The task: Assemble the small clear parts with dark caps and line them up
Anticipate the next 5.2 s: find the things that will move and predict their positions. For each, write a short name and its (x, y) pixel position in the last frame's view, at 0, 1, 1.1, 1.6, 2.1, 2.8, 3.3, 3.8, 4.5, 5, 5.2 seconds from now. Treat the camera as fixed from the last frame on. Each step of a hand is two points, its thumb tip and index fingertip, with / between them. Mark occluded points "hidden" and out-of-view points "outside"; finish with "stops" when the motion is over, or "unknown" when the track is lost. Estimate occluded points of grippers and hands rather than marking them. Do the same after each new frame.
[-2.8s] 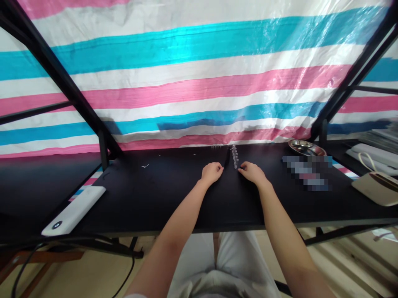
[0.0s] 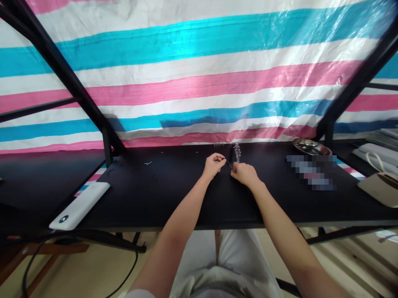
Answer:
dark cap: (225, 160) (215, 162) (215, 163) (216, 164) (216, 163) (216, 163) (206, 160) (183, 155) stops
small clear part: (231, 166) (222, 162) (221, 163) (219, 164) (221, 163) (220, 163) (211, 160) (199, 160) (185, 159) stops
left hand: (226, 160)/(224, 159) (215, 164)/(213, 162) (216, 165)/(214, 162) (216, 165)/(214, 163) (215, 163)/(212, 163) (217, 166)/(214, 161) (211, 161)/(210, 160) (186, 161)/(184, 161) (214, 162)/(214, 161) (229, 161)/(231, 155) (227, 162)/(228, 160)
right hand: (232, 171)/(235, 170) (227, 164)/(226, 160) (225, 165)/(223, 161) (223, 167)/(220, 162) (224, 166)/(222, 160) (223, 167)/(221, 162) (222, 169)/(218, 163) (229, 164)/(225, 161) (247, 159)/(247, 156) (238, 163)/(240, 162) (237, 162)/(240, 162)

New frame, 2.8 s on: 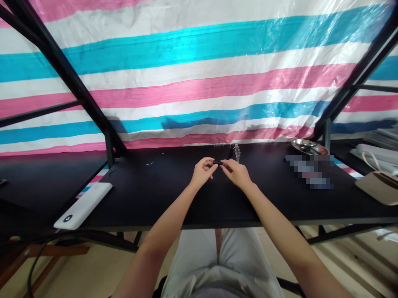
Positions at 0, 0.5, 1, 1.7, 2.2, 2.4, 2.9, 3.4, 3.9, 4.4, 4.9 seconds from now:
dark cap: (216, 163) (207, 160) (184, 156) stops
small clear part: (220, 163) (212, 160) (200, 160) (186, 160) stops
dark cap: hidden hidden hidden hidden (230, 158) (228, 159) (212, 160) (217, 165) (217, 165) (216, 163) (216, 162)
small clear part: hidden hidden hidden (238, 161) (239, 161) (238, 162) (237, 163) (223, 165) (223, 167) (222, 163) (222, 162)
left hand: (218, 166)/(214, 161) (212, 161)/(210, 160) (187, 161)/(185, 162) (215, 162)/(215, 161) (229, 161)/(231, 156) (227, 162)/(228, 160) (211, 162)/(208, 162) (216, 165)/(212, 165) (218, 166)/(214, 166) (216, 165)/(213, 163) (213, 163)/(213, 163)
right hand: (223, 167)/(221, 162) (222, 168)/(218, 163) (229, 164)/(225, 160) (246, 159)/(246, 156) (238, 163)/(240, 162) (237, 162)/(240, 162) (235, 164)/(236, 166) (227, 169)/(228, 170) (228, 170)/(229, 170) (226, 167)/(225, 166) (226, 166)/(224, 164)

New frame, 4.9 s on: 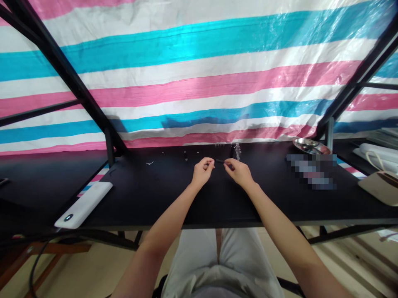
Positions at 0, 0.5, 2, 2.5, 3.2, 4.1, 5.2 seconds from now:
dark cap: (216, 161) (217, 162) (218, 161) (215, 164) (201, 160) (192, 156) (191, 155)
small clear part: (223, 161) (223, 162) (223, 162) (219, 165) (204, 162) hidden hidden
left hand: (214, 162)/(213, 163) (214, 163)/(214, 162) (216, 163)/(214, 161) (220, 167)/(219, 166) (206, 162)/(204, 165) (194, 159)/(192, 159) (203, 163)/(201, 165)
right hand: (226, 165)/(224, 164) (226, 166)/(224, 164) (226, 166)/(224, 163) (222, 169)/(219, 165) (222, 168)/(220, 167) (223, 168)/(221, 168) (239, 162)/(239, 164)

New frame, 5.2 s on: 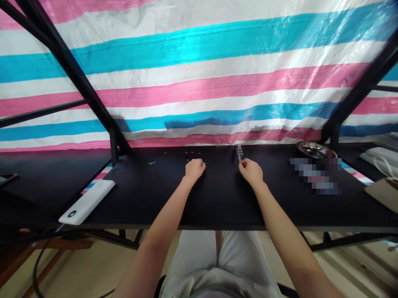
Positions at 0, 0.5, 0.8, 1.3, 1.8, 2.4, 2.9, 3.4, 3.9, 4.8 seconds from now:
dark cap: hidden (233, 157) (232, 157) (212, 166) (215, 163) (217, 163) (218, 166) (218, 166) (219, 167) (203, 158)
small clear part: (241, 161) (240, 162) (240, 161) (240, 163) (223, 164) (224, 165) (224, 167) (223, 166) (222, 167) (206, 161)
left hand: (204, 164)/(202, 166) (230, 163)/(235, 152) (231, 162)/(232, 158) (216, 167)/(215, 165) (214, 165)/(212, 163) (215, 164)/(214, 163) (217, 166)/(216, 164) (218, 167)/(217, 164) (222, 170)/(220, 169) (208, 161)/(206, 163)
right hand: (240, 164)/(240, 165) (238, 162)/(242, 162) (239, 161)/(241, 161) (239, 163)/(240, 164) (226, 170)/(227, 171) (226, 171)/(226, 172) (227, 171)/(228, 171) (225, 169)/(225, 170) (223, 170)/(223, 170) (223, 171)/(221, 169)

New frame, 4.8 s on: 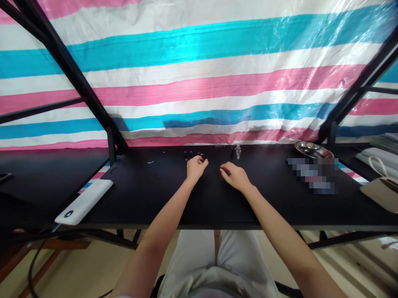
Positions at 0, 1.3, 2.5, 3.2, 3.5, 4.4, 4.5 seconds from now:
small clear part: (205, 161) hidden hidden (200, 157) (199, 158) (195, 158) (195, 158)
left hand: (207, 160)/(205, 163) (199, 160)/(197, 160) (198, 161)/(197, 160) (199, 161)/(198, 159) (202, 164)/(201, 162) (188, 163)/(188, 166) (188, 163)/(188, 166)
right hand: (222, 170)/(220, 169) (223, 174)/(221, 175) (223, 174)/(221, 176) (222, 174)/(220, 174) (208, 166)/(204, 161) (194, 160)/(196, 160) (194, 160)/(196, 160)

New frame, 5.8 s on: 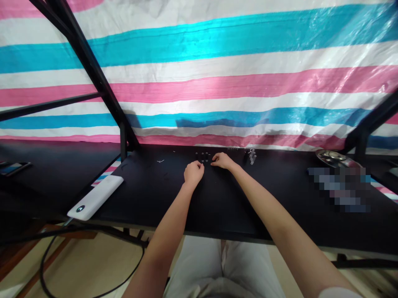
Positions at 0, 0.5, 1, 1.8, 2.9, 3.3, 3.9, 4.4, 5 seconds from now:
dark cap: hidden hidden hidden (245, 160) (227, 163) (229, 165) (229, 166) (230, 167) (216, 158)
small clear part: hidden hidden (253, 163) (252, 162) (234, 165) (234, 167) (233, 166) (232, 168) (217, 160)
left hand: (202, 165)/(202, 168) (213, 168)/(213, 171) (240, 169)/(242, 162) (244, 163)/(243, 161) (226, 164)/(224, 164) (228, 165)/(225, 164) (230, 167)/(227, 166) (231, 168)/(228, 168) (198, 159)/(201, 162)
right hand: (212, 165)/(213, 162) (240, 172)/(240, 173) (253, 165)/(255, 165) (252, 163)/(254, 162) (237, 169)/(238, 170) (237, 170)/(238, 171) (234, 169)/(233, 168) (231, 170)/(230, 170) (215, 161)/(215, 161)

